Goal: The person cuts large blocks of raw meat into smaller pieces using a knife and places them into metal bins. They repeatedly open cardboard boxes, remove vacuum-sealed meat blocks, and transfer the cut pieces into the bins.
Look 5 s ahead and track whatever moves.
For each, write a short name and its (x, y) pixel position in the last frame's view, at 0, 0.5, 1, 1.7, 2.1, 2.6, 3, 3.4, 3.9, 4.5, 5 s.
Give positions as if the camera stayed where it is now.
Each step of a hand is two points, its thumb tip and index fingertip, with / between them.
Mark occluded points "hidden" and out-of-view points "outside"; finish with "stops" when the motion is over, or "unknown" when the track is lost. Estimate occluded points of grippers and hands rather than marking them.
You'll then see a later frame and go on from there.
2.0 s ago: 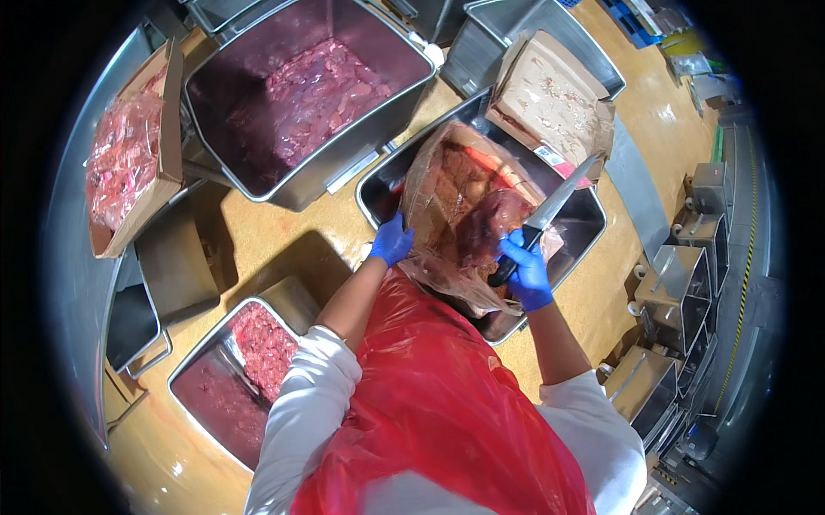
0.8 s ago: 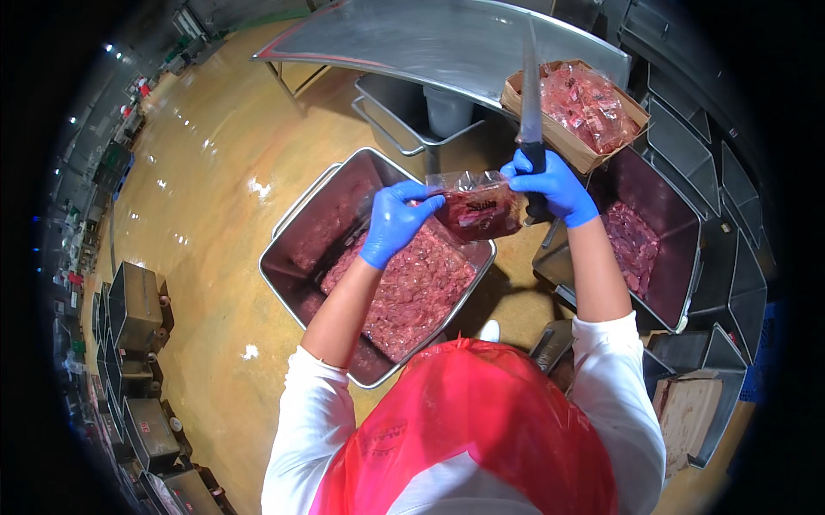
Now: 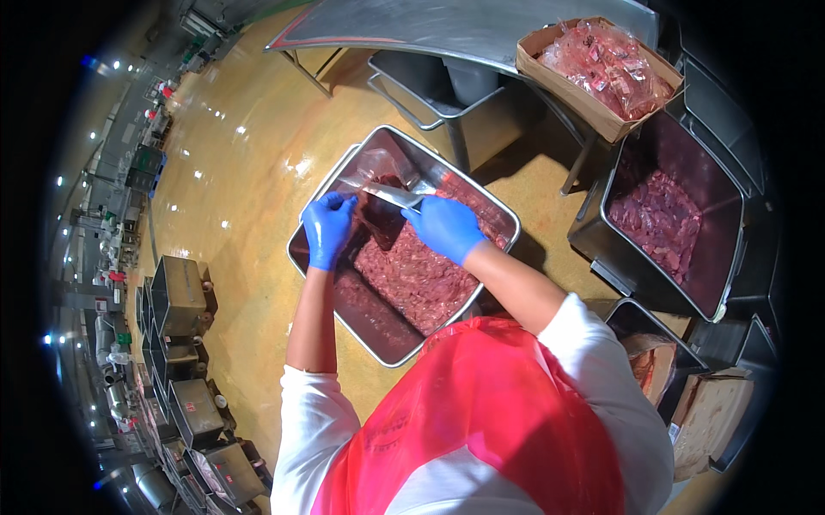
large black-handled knife: (391, 194) (455, 235) (443, 185) (374, 222) (312, 128) (322, 126) (652, 295) (650, 419) (682, 316) (535, 48) (496, 69)
vacuum-sealed meat bag: (379, 200) (397, 221) (378, 198) (330, 223) (360, 207) (354, 185) (409, 121) (584, 30) hidden hidden hidden
left hand: (354, 199)/(349, 200) (365, 215)/(367, 214) (336, 193)/(338, 192) (293, 220)/(294, 218) (337, 222)/(339, 223) (342, 185)/(342, 181) (400, 111)/(400, 111) (573, 27)/(572, 12) (645, 336)/(637, 338) (519, 88)/(517, 80) (480, 73)/(469, 63)
right hand: (408, 214)/(430, 215) (457, 258)/(461, 260) (435, 224)/(441, 222) (380, 241)/(385, 234) (346, 172)/(355, 167) (348, 155)/(368, 148) (626, 321)/(627, 330) (618, 412)/(611, 421) (622, 325)/(627, 324) (632, 337)/(639, 335) (603, 379)/(606, 383)

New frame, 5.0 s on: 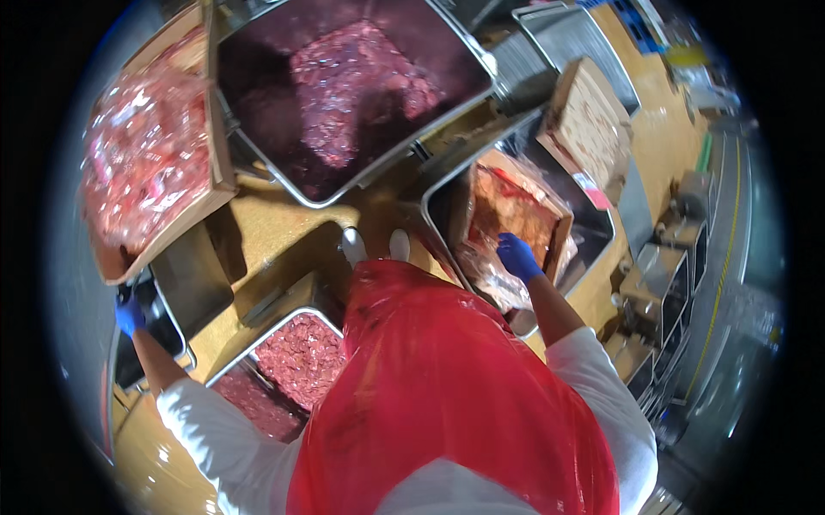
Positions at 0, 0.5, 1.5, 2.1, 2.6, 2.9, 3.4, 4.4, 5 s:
large black-handled knife: (125, 281) (123, 302) stops
blood-stained cardboard box tray: (513, 225) (517, 227) (538, 232) (566, 248) (595, 265) (599, 273) (602, 296) (631, 270) (650, 279)
pink-tinted plastic box liner: (496, 277) (516, 284) (485, 241) (547, 255) (568, 271) (572, 277) (549, 273) (507, 223) (451, 232)
left hand: (128, 293)/(117, 298) (362, 263)/(358, 258) (431, 235)/(432, 235) (469, 207)/(470, 188) (555, 204)/(559, 186) (568, 211)/(565, 206) (560, 199)/(553, 184) (421, 198)/(419, 205) (309, 205)/(309, 210)
right hand: (488, 246)/(492, 239) (463, 257)/(465, 254) (563, 229)/(567, 226) (644, 290)/(642, 286) (661, 285)/(655, 289) (665, 292)/(658, 300) (666, 301)/(656, 312) (719, 303)/(713, 300) (747, 324)/(740, 322)

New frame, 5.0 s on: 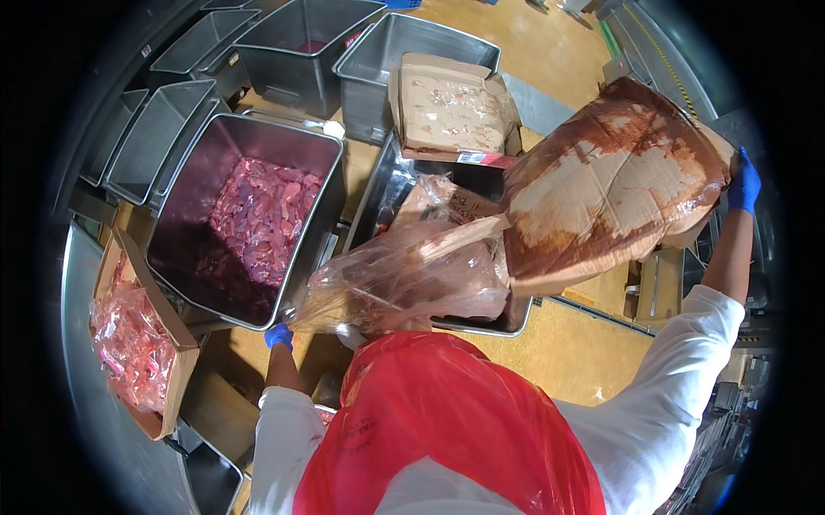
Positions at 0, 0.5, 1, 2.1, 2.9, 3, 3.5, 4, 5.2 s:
blood-stained cardboard box tray: (612, 187) (663, 192) (601, 92) (456, 98) (465, 94) (466, 93) (467, 85) (464, 86) (445, 103)
pink-tinted plastic box liner: (406, 277) (386, 287) (387, 286) (393, 281) (393, 278) (394, 277) (391, 278) (391, 276) (367, 274)
left hand: (281, 323)/(285, 327) (280, 332)/(276, 334) (291, 345)/(294, 347) (302, 347)/(302, 346) (305, 346)/(304, 345) (306, 338)/(304, 337) (309, 350)/(308, 348) (304, 360)/(305, 360) (388, 288)/(376, 268)
right hand: (738, 145)/(731, 149) (717, 110)/(718, 118) (678, 24)/(680, 29) (503, 145)/(500, 130) (468, 136)/(469, 112) (444, 133)/(446, 111) (444, 125)/(441, 120) (444, 149)/(442, 144) (397, 276)/(388, 277)

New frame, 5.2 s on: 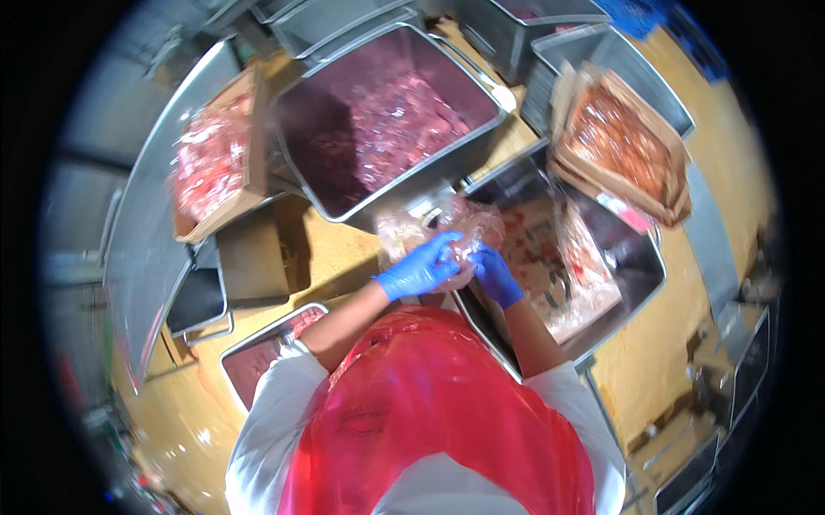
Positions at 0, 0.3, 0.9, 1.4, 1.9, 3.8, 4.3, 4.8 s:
pink-tinted plastic box liner: (445, 238) (390, 210) (206, 146) (242, 140) (229, 135) (218, 132) stops
clear plastic wrap strip: (576, 257) (576, 257) (576, 257) (576, 257) (576, 257) (386, 251) (261, 276) (320, 174)
left hand: (453, 264)/(457, 240) (378, 216)/(378, 195) (199, 164)/(188, 155) (251, 158)/(253, 138) (223, 156)/(229, 136) (339, 287)/(346, 278) (202, 310)/(200, 301) (330, 229)/(271, 189)
right hand: (472, 261)/(464, 255) (414, 233)/(394, 210) (431, 160)/(425, 155) (441, 210)/(440, 205) (489, 323)/(493, 326) (500, 217)/(514, 176) (391, 220)/(392, 212) (274, 206)/(273, 199)

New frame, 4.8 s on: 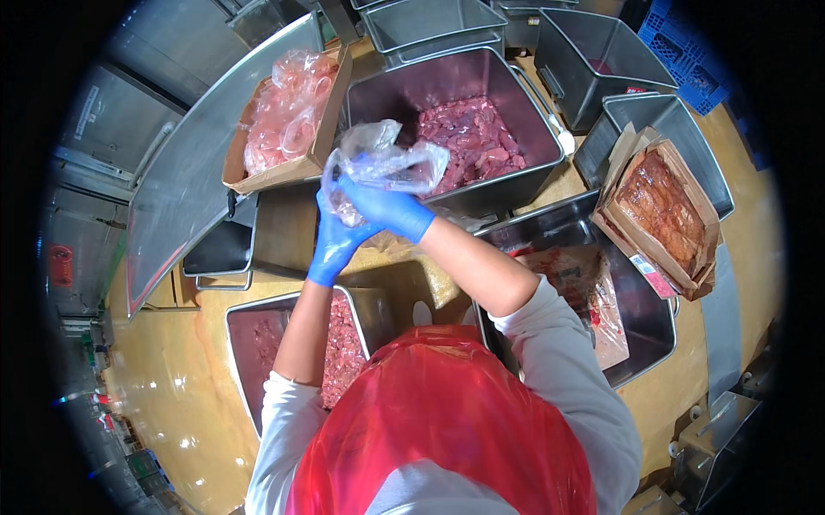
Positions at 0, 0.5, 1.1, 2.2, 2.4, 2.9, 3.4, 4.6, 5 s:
clear plastic wrap strip: (384, 167) (414, 152) (409, 185) (425, 185) (416, 183) (296, 134) (249, 157) (237, 157) (242, 158)
left hand: (387, 219)/(340, 167) (389, 160)/(377, 140) (398, 211)/(368, 189) (430, 208)/(422, 192) (430, 222)/(396, 170) (305, 152)/(288, 113) (261, 172)/(260, 165) (257, 171)/(253, 165) (224, 184)/(225, 186)
right hand: (339, 183)/(338, 177) (448, 216)/(452, 171) (450, 181)/(442, 174) (430, 224)/(427, 206) (436, 215)/(440, 194) (312, 149)/(306, 108) (307, 152)/(304, 137) (314, 152)/(314, 144) (327, 141)/(325, 136)

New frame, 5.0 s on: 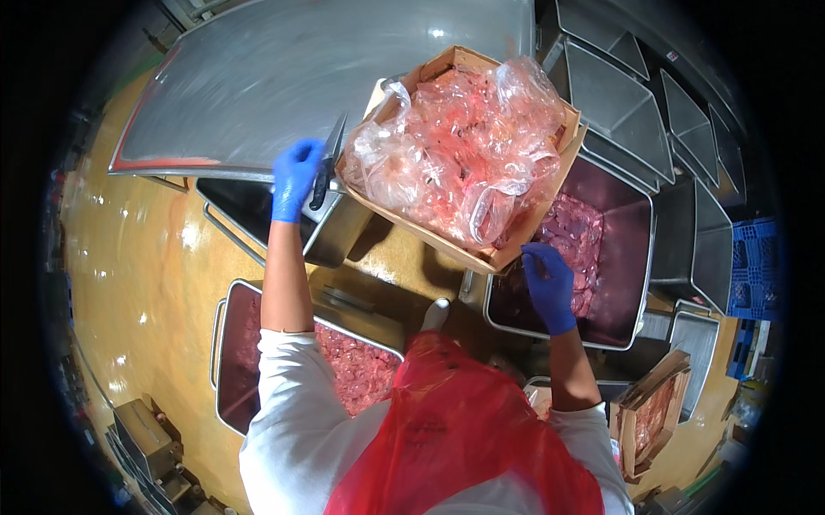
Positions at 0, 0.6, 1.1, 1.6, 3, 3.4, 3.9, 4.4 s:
large black-handled knife: (329, 161) (273, 171) (550, 410) (534, 442) (531, 444) (544, 439) (527, 431) (580, 413)
left hand: (335, 156)/(333, 155) (297, 209)/(289, 212) (518, 446)/(529, 431) (406, 399)/(405, 392) (369, 388)/(367, 382) (381, 402)/(379, 394) (390, 399)/(387, 391) (387, 410)/(385, 400)
right hand: (527, 259)/(529, 251) (540, 350)/(543, 342) (543, 425)/(550, 414) (526, 446)/(534, 443) (521, 451)/(530, 449) (536, 446)/(547, 442) (522, 441)/(533, 430) (572, 424)/(578, 419)

